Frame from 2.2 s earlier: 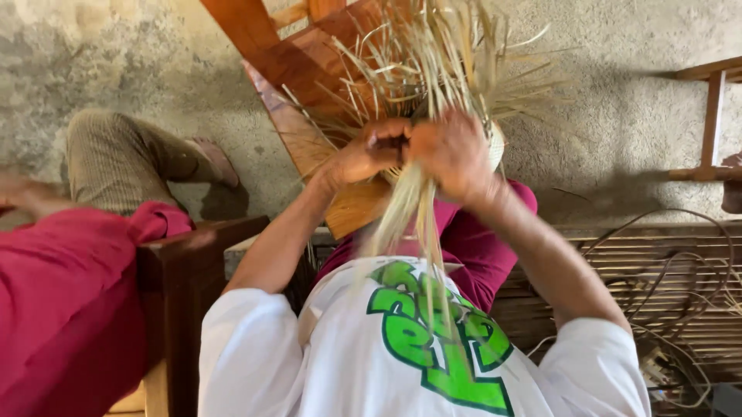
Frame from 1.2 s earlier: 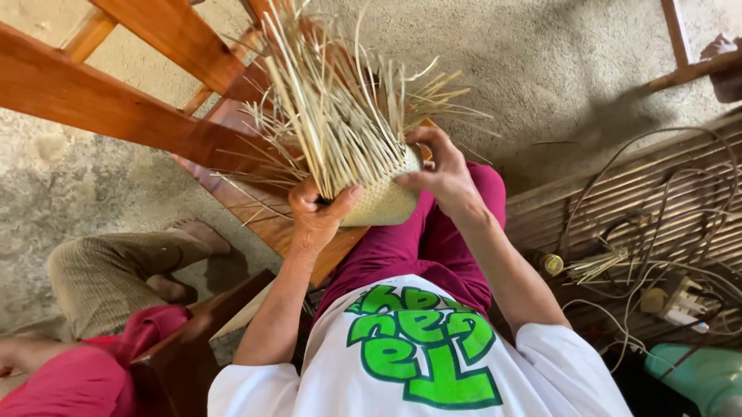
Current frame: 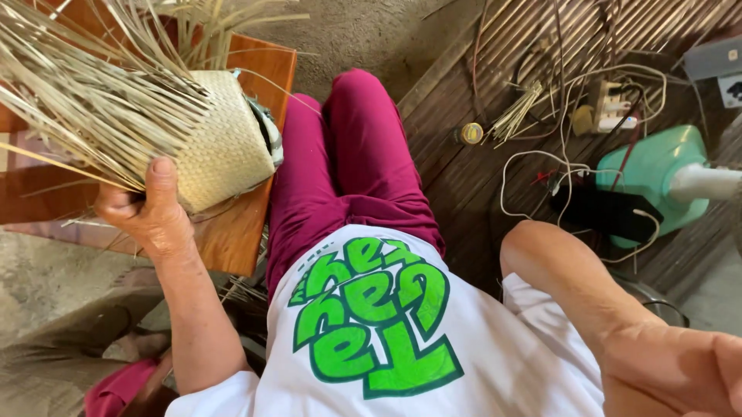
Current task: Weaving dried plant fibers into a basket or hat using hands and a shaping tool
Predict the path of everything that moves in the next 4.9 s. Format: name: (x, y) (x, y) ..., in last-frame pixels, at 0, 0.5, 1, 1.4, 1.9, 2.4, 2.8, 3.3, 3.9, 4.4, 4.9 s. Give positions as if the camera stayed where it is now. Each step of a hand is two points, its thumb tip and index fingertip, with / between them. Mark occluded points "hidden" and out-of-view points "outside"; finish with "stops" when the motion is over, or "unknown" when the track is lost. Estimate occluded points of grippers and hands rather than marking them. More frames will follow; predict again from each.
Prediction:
partly woven straw basket: (191, 133) (221, 126) (216, 131) (185, 141) (182, 140) (186, 141) (183, 134) (168, 160) stops
small glass jar with yellow lid: (468, 134) (475, 140) (484, 147) (296, 106) (170, 155) (180, 153) (274, 145) (264, 178) (107, 163) (122, 162) (142, 181)
left hand: (164, 162)/(149, 205) (212, 152)/(179, 164) (214, 148)/(204, 137) (181, 161)/(174, 166) (194, 160)/(173, 154) (194, 164)/(171, 157) (188, 156)/(173, 150) (174, 181)/(138, 169) (195, 189)/(134, 173) (196, 190)/(144, 174) (188, 193)/(142, 178)
right hand: (537, 206)/(538, 197) (467, 137)/(494, 113) (493, 133)/(510, 121) (288, 102)/(305, 8) (189, 142)/(181, 130) (182, 125)/(182, 130) (254, 96)/(254, 108) (254, 132)/(245, 137) (112, 116)/(115, 140) (131, 114)/(140, 142) (158, 142)/(159, 156)

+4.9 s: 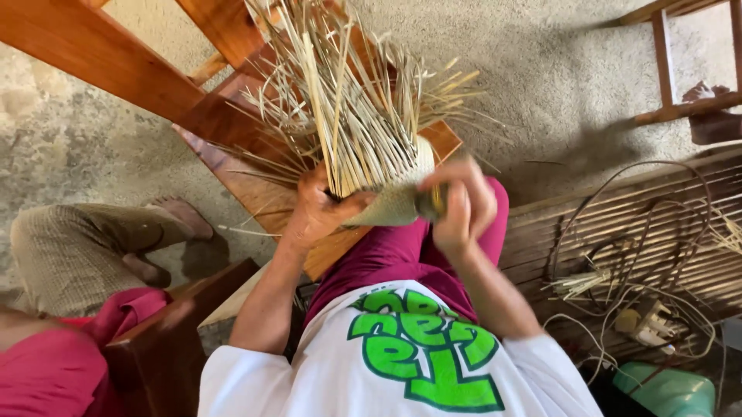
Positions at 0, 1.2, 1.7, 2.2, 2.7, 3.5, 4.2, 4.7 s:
small glass jar with yellow lid: (431, 202) (438, 156) (439, 149) (441, 180) (436, 204) (428, 173) (428, 231) (420, 232)
right hand: (453, 183)/(421, 182) (460, 121)/(430, 128) (462, 114)/(429, 129) (461, 142)/(430, 158) (456, 172)/(428, 180) (455, 149)/(420, 155) (430, 236)/(415, 212) (420, 241)/(407, 216)

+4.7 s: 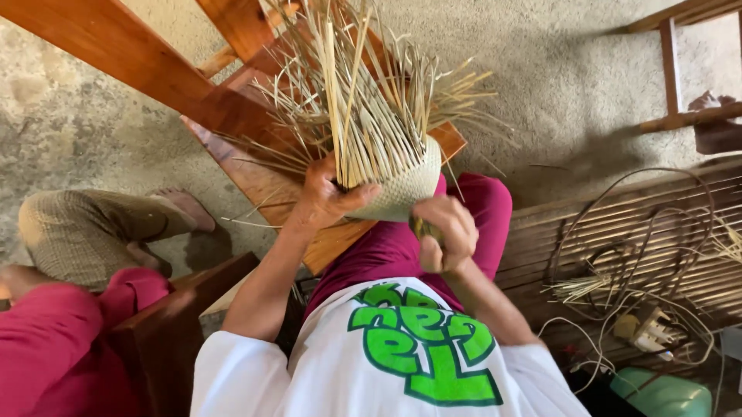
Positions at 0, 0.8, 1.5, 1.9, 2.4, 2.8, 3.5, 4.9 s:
small glass jar with yellow lid: (424, 226) (422, 197) (441, 170) (440, 179) (451, 145) (446, 149) (430, 218) (432, 235)
left hand: (376, 188)/(365, 167) (375, 186)/(362, 166) (375, 190)/(365, 158) (372, 191)/(361, 157) (376, 189)/(364, 157) (375, 187)/(365, 158) (374, 188)/(363, 160) (353, 146)/(355, 143)
right hand: (424, 235)/(412, 211) (443, 192)/(416, 182) (465, 150)/(431, 155) (457, 157)/(430, 156) (477, 111)/(442, 123) (468, 118)/(435, 134) (446, 202)/(422, 199) (433, 192)/(422, 201)

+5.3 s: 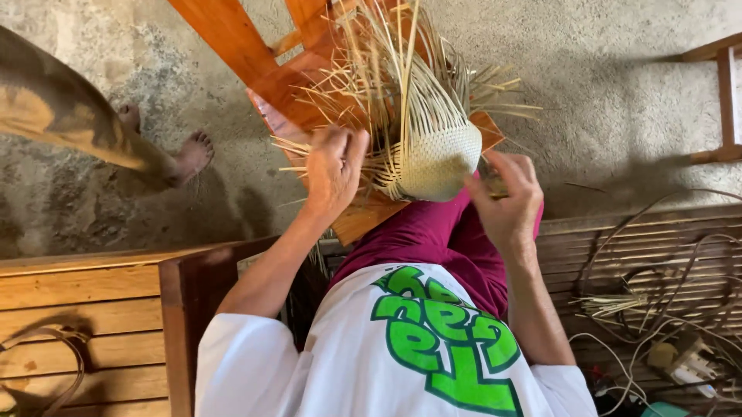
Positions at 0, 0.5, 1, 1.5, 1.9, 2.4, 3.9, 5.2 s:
small glass jar with yellow lid: (493, 185) (448, 189) (446, 186) (484, 189) (465, 139) (465, 140) (470, 179) (477, 133)
left hand: (365, 133)/(360, 148) (412, 146)/(398, 154) (395, 129)/(397, 126) (394, 134)/(392, 149) (397, 132)/(392, 151) (439, 118)/(406, 103) (432, 139)/(413, 111) (436, 128)/(420, 106)
right hand: (463, 179)/(483, 153) (422, 187)/(424, 145) (423, 186)/(424, 143) (502, 163)/(495, 160) (469, 93)/(459, 105) (468, 93)/(462, 104) (481, 168)/(465, 166) (504, 108)/(470, 121)

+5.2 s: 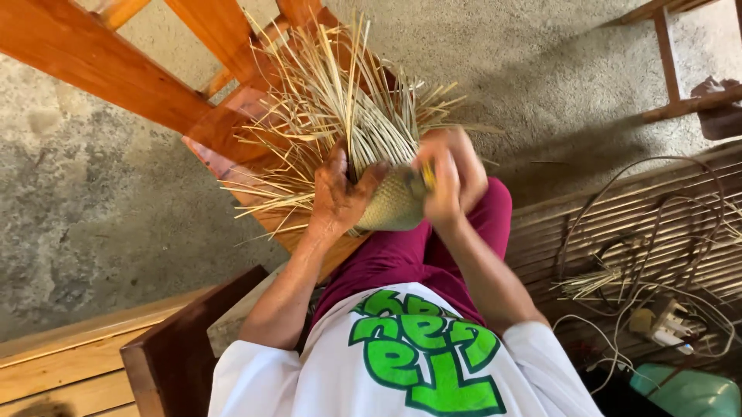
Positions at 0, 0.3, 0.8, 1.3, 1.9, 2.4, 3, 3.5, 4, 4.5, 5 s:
small glass jar with yellow lid: (423, 178) (416, 175) (410, 185) (410, 183) (422, 162) (421, 150) (427, 201) (430, 208) (441, 204) (449, 196) (451, 195)
left hand: (384, 164)/(364, 141) (389, 166)/(364, 145) (384, 165)/(359, 134) (385, 166)/(360, 142) (388, 164)/(361, 139) (401, 167)/(368, 133) (384, 172)/(358, 146) (390, 170)/(359, 137) (389, 169)/(360, 136) (396, 170)/(362, 141) (387, 173)/(357, 144)
right hand: (445, 152)/(414, 163) (435, 155)/(411, 164) (427, 172)/(404, 172) (426, 165)/(402, 171) (444, 133)/(416, 145) (440, 124)/(413, 137) (445, 176)/(423, 182) (449, 179)/(429, 182) (462, 174)/(439, 182) (470, 166)/(441, 173) (474, 159)/(445, 168)

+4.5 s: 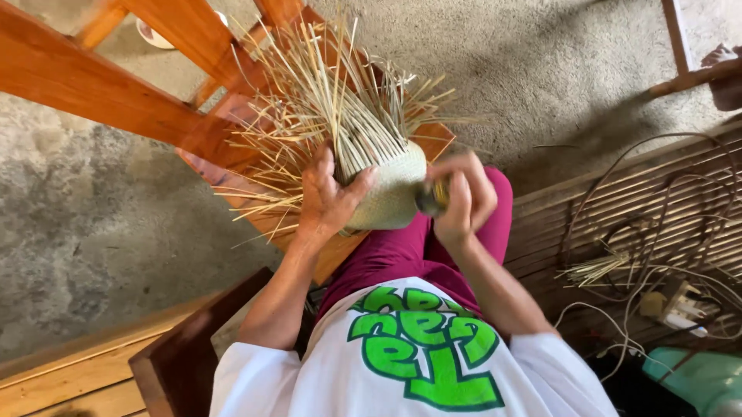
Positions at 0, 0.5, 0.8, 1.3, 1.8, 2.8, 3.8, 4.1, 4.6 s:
small glass jar with yellow lid: (432, 197) (436, 195) (415, 150) (420, 160) (416, 173) (408, 183) (390, 198) (383, 191) (386, 211)
left hand: (383, 172)/(348, 145) (376, 175)/(344, 148) (384, 178)/(354, 157) (372, 172)/(344, 146) (387, 169)/(350, 140) (382, 161)/(352, 142) (369, 159)/(352, 145) (368, 158)/(351, 142) (368, 164)/(350, 150)
right hand: (452, 166)/(424, 174) (455, 159)/(428, 168) (433, 107)/(410, 125) (437, 116)/(417, 137) (432, 136)/(410, 152) (425, 147)/(405, 165) (407, 181)/(388, 181) (399, 178)/(379, 182) (389, 205)/(375, 198)

